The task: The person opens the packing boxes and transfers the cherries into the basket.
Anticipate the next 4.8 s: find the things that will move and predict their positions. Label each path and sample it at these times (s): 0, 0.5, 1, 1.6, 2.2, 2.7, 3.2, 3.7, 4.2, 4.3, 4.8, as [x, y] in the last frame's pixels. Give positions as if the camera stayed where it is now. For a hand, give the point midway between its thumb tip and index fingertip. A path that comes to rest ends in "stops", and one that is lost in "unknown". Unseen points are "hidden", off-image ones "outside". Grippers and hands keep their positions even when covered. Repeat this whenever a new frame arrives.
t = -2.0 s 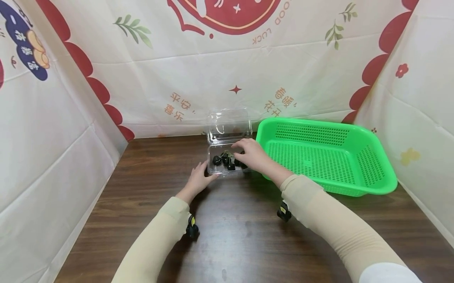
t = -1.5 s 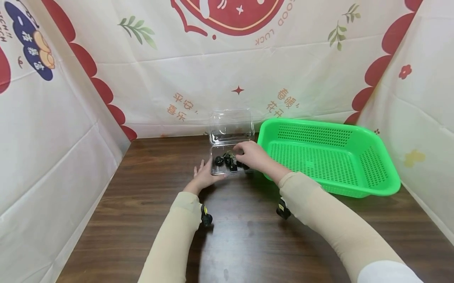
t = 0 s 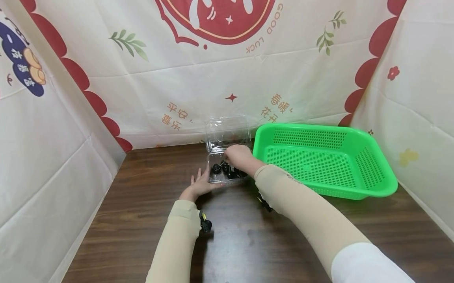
pair of dark cherries: [220, 167] [223, 167] [221, 165] [221, 160] [232, 156] [250, 156] [269, 149] [280, 150] [285, 146] [286, 146] [291, 149]
right hand: [235, 162] [238, 160] [239, 156] [240, 151] [248, 147] [268, 147] [287, 141] [297, 140] [302, 138] [303, 138] [311, 141]

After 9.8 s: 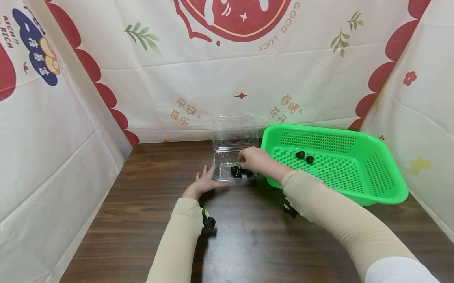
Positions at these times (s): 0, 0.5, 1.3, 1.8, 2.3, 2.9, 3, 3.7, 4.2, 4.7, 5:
pair of dark cherries: [236, 172] [236, 172] [239, 171] [244, 168] [255, 159] [277, 158] [280, 159] [290, 167] stops
right hand: [248, 163] [251, 166] [248, 166] [251, 160] [264, 150] [285, 148] [288, 149] [298, 157] [300, 160] stops

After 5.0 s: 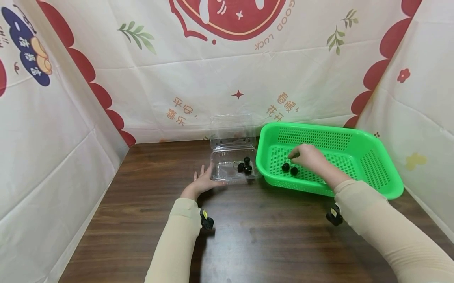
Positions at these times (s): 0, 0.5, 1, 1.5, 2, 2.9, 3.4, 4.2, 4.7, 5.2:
right hand: [297, 159] [297, 155] [285, 153] [269, 156] [257, 162] [259, 168] [260, 167] [258, 165] [258, 162] [258, 161]

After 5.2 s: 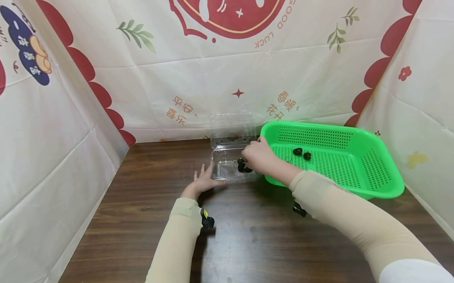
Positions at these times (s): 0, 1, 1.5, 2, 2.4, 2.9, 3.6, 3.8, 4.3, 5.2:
pair of dark cherries: [245, 166] [251, 155] [259, 154] [273, 154] [284, 159] [298, 159] [311, 163] [312, 163] [311, 167] [311, 168]
right hand: [258, 160] [262, 152] [273, 154] [288, 155] [298, 159] [312, 159] [324, 162] stops

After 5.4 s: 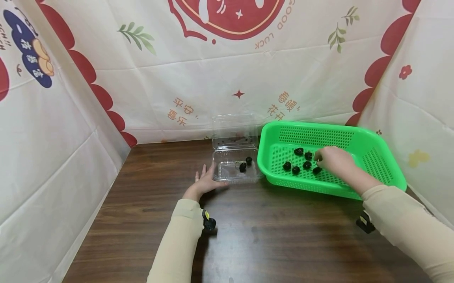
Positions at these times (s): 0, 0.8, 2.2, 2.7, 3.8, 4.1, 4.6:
right hand: [323, 162] [303, 156] [253, 161] [248, 165] [244, 170] stops

